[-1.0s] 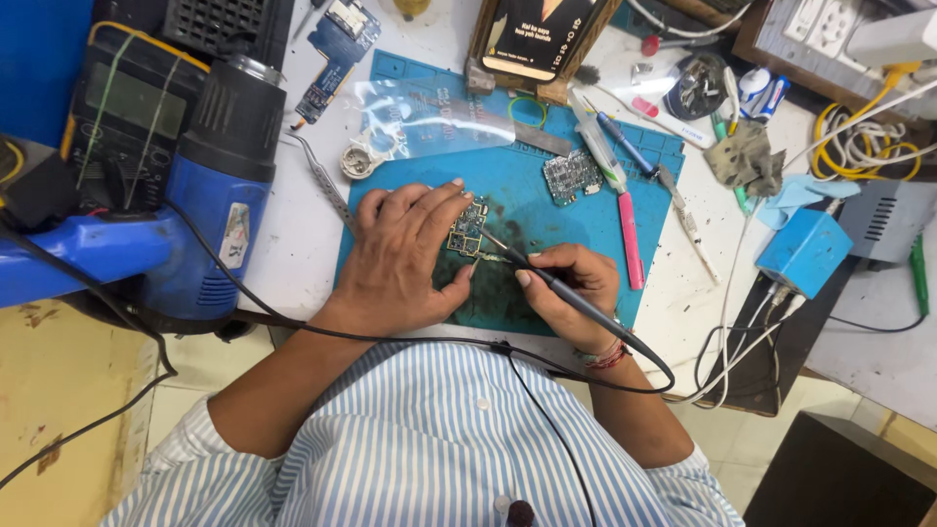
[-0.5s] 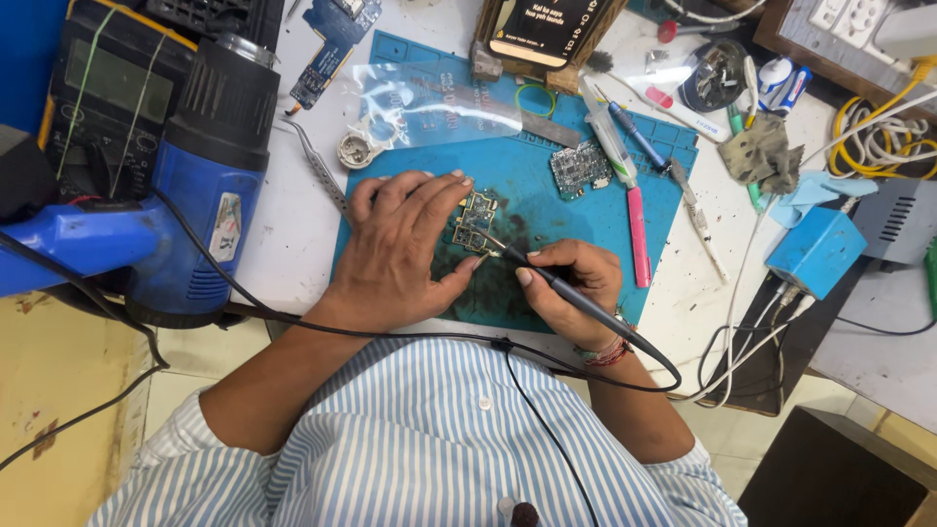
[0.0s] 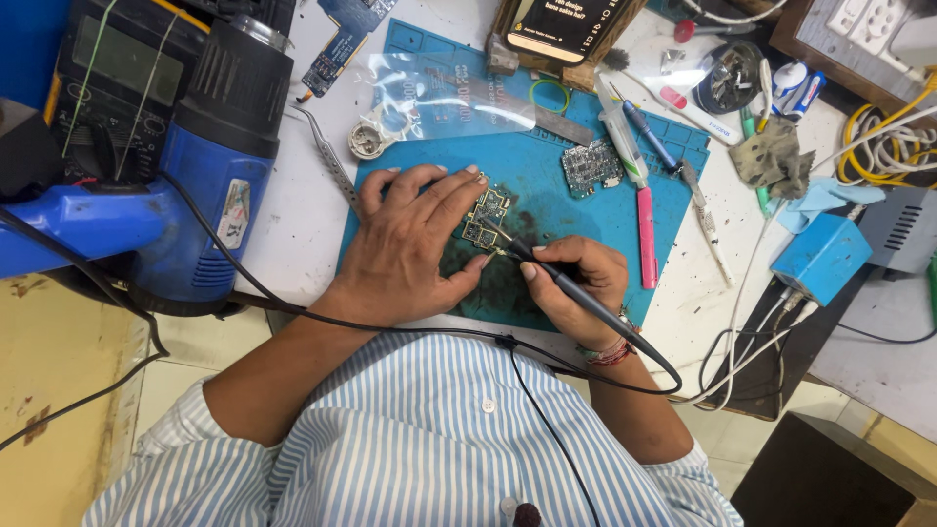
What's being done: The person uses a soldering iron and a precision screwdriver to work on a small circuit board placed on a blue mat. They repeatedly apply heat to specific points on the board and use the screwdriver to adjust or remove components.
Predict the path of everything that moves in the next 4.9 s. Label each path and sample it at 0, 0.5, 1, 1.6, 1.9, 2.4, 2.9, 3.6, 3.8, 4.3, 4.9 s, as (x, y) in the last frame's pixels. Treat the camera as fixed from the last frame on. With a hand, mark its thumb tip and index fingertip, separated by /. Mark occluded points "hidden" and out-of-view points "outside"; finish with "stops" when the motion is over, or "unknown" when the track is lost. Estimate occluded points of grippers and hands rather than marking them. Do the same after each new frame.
left hand: (480, 264)/(477, 183) (481, 263)/(476, 180) (477, 265)/(471, 198) (474, 266)/(462, 217) (473, 267)/(461, 218) stops

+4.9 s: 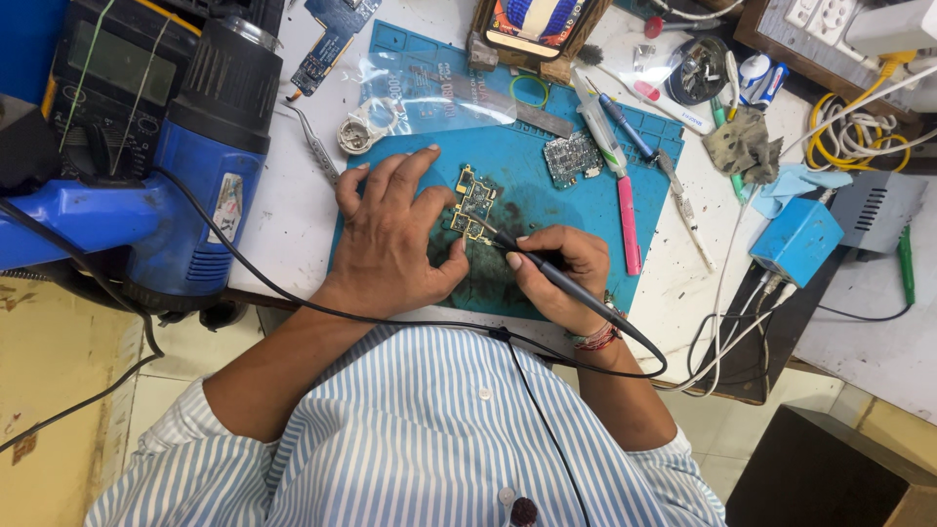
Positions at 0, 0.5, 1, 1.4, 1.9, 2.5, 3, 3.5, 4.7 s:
black soldering iron: (567, 284) (567, 282) (567, 281) (567, 282) (572, 280) (573, 281) (572, 291) (554, 301) (553, 299)

